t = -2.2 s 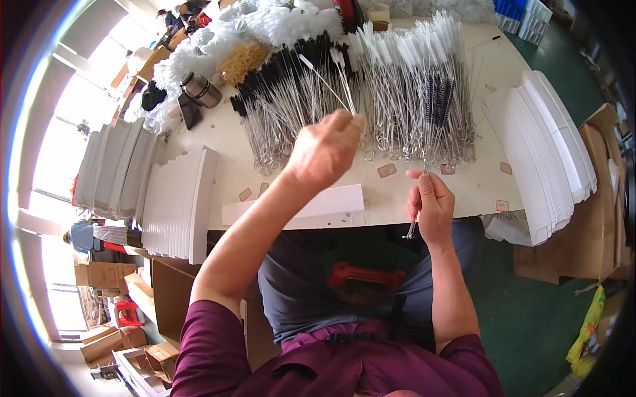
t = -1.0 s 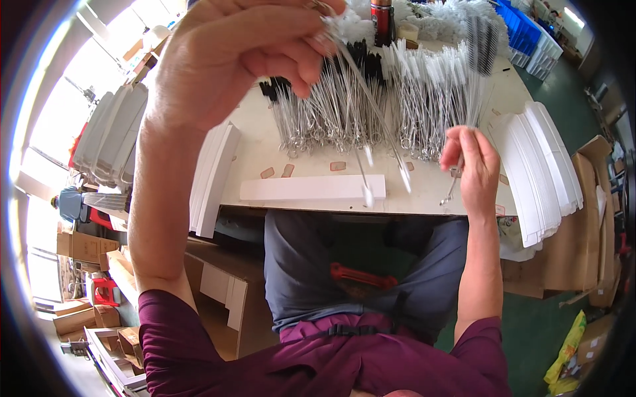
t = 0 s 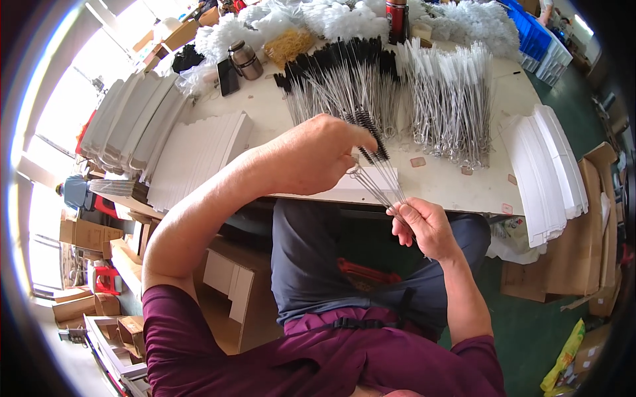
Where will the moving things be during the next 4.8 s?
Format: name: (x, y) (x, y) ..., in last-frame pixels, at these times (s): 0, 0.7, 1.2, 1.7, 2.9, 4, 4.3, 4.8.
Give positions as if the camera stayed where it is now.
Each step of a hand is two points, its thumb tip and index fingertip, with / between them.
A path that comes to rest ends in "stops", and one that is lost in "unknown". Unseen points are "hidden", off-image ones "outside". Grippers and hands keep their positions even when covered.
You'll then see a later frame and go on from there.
bunch of white-tipped wire brushes: (376, 189) (385, 205) (372, 205) (376, 197) (365, 208) (415, 184) (404, 186) (385, 199)
bunch of black-bristled wire brushes: (388, 174) (388, 172) (379, 177) (377, 191) (362, 205) (419, 184) (405, 184) (387, 196)
long white cardboard box: (336, 187) (336, 187) (336, 187) (336, 187) (336, 187) (322, 190) (272, 128) (321, 152)
left hand: (354, 153)/(365, 148) (364, 158)/(370, 156) (346, 163)/(357, 160) (336, 140)/(341, 138) (369, 224)/(373, 211) (300, 201)/(293, 183) (291, 166)/(292, 163) (338, 173)/(346, 168)
right hand: (404, 205)/(391, 216) (395, 206)/(381, 214) (387, 209)/(373, 217) (394, 223)/(380, 229) (396, 237)/(389, 240) (438, 208)/(434, 204) (419, 213)/(412, 210) (407, 221)/(404, 214)

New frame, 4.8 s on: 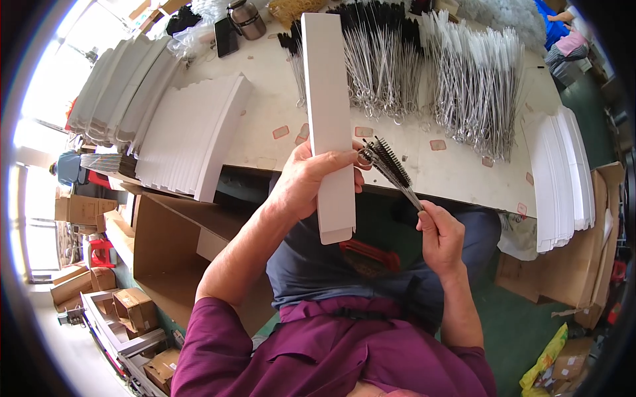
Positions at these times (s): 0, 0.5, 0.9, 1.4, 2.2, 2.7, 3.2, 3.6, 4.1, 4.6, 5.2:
bunch of white-tipped wire brushes: (397, 183) (395, 188) (388, 192) (386, 193) (387, 199) (367, 211) (366, 213) (380, 213) hidden hidden hidden
bunch of black-bristled wire brushes: (400, 180) (397, 185) (391, 190) (389, 191) (391, 196) (370, 206) (370, 209) (381, 211) (383, 213) (384, 216) (378, 214)
long white cardboard box: (329, 124) (337, 107) (317, 103) (375, 100) (250, 119) (266, 121) (260, 126) (287, 139) (324, 172) (310, 221) (304, 227)
left hand: (350, 152)/(359, 145) (354, 167)/(356, 151) (347, 157)/(345, 145) (348, 170)/(347, 155) (270, 106)/(277, 100) (291, 116)/(299, 108) (282, 125)/(292, 112) (314, 144)/(328, 138) (366, 244)/(364, 235) (349, 234)/(351, 206) (348, 230)/(342, 208)
right hand: (421, 211)/(417, 201) (415, 213)/(414, 203) (410, 217)/(410, 206) (407, 216)/(404, 210) (407, 224)/(405, 222) (394, 230)/(395, 230) (392, 232)/(386, 241) (389, 222)/(387, 213) (381, 218)/(392, 185) (373, 228)/(387, 185) (389, 199)/(383, 199)

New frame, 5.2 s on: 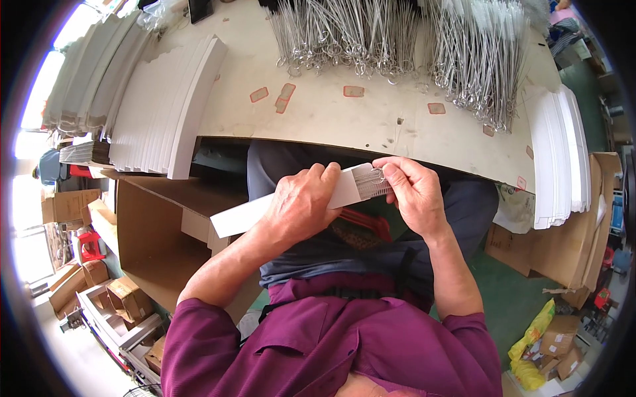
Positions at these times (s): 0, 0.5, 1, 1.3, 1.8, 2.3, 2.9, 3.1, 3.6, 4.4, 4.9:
long white cardboard box: (288, 203) (300, 207) (321, 205) (326, 208) (319, 211) (317, 213) (318, 207) (310, 212) (244, 131) (202, 107) (202, 107)
left hand: (338, 200)/(331, 176) (345, 206)/(340, 172) (354, 215)/(350, 168) (354, 215)/(355, 178) (354, 213)/(350, 177) (353, 213)/(349, 180) (347, 209)/(343, 173) (347, 210)/(344, 173) (259, 128)/(251, 114) (263, 118)/(264, 88) (310, 142)/(314, 114)
right hand: (384, 166)/(377, 166) (360, 182)/(361, 171) (367, 197)/(359, 183) (367, 194)/(365, 186) (356, 192)/(358, 196) (360, 188)/(361, 196) (343, 204)/(351, 178) (349, 201)/(351, 179) (382, 162)/(381, 152) (533, 206)/(550, 193) (534, 206)/(555, 197)

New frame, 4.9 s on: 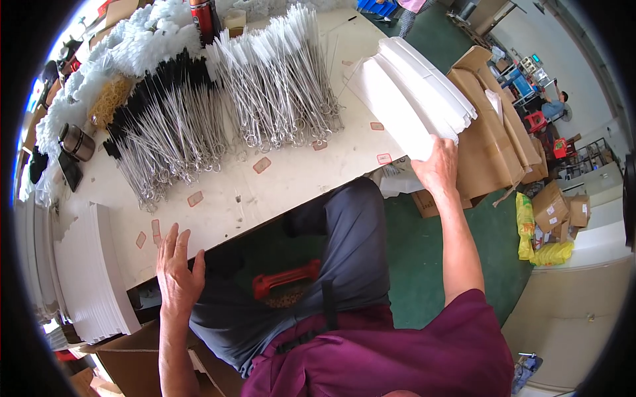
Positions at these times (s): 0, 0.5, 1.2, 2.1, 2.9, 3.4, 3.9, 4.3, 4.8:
long white cardboard box: (396, 107) (259, 166) (215, 239) (210, 244) (219, 249) (224, 244) (220, 215) (228, 217) (236, 216)
left hand: (195, 254)/(183, 232) (245, 250)/(233, 209) (240, 246)/(228, 208) (238, 244)/(228, 208) (246, 252)/(238, 221) (234, 256)/(219, 223) (215, 236)/(197, 204) (226, 239)/(203, 208) (215, 256)/(185, 218)
right hand: (419, 160)/(434, 137) (338, 199)/(335, 161) (287, 227)/(281, 195) (271, 215)/(271, 211) (275, 234)/(268, 200) (272, 238)/(254, 204) (266, 211)/(248, 182) (263, 222)/(248, 188) (290, 209)/(282, 170)

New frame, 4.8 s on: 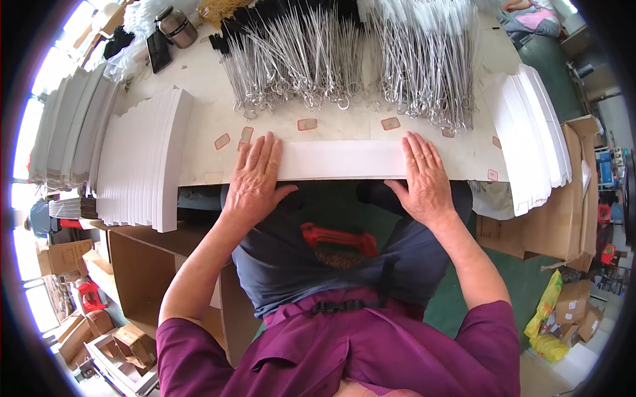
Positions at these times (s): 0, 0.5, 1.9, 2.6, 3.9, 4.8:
long white cardboard box: (336, 160) (294, 214) (297, 265) (292, 248) stops
left hand: (295, 188)/(283, 138) (329, 233)/(325, 192) (338, 242)/(332, 207) (333, 238)/(328, 210) (333, 247)/(331, 217) (332, 245)/(327, 212)
right hand: (392, 178)/(404, 138) (372, 205)/(359, 188) (342, 227)/(341, 210) (344, 216)/(346, 222) (347, 219)/(348, 227) (328, 238)/(336, 209)

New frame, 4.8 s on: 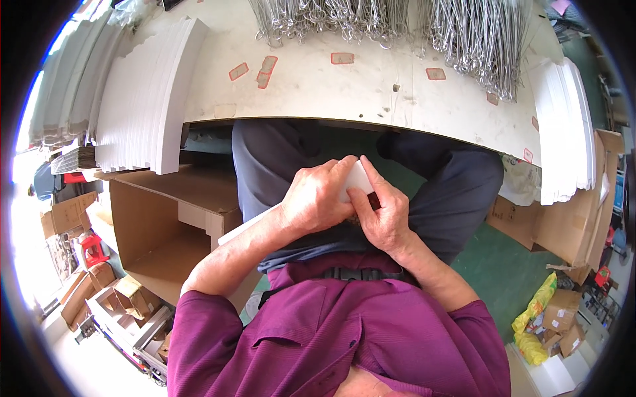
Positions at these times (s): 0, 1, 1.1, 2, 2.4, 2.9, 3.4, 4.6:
long white cardboard box: (303, 201) (293, 120) (274, 112) (309, 97) (312, 90) (295, 89) stops
bunch of black-bristled wire brushes: hidden hidden hidden hidden hidden outside outside (499, 88)
left hand: (353, 199)/(352, 161) (289, 140)/(281, 103) (276, 132)/(262, 101) (264, 53)/(257, 39) (271, 42)/(264, 42) (251, 12)/(242, 23) outside/(185, 4) (425, 103)/(416, 105)
right hand: (350, 191)/(363, 159) (389, 110)/(387, 97) (392, 106)/(392, 95) (373, 106)/(389, 76) (371, 107)/(392, 75) (351, 83)/(359, 50) (264, 51)/(267, 22) (499, 90)/(481, 77)

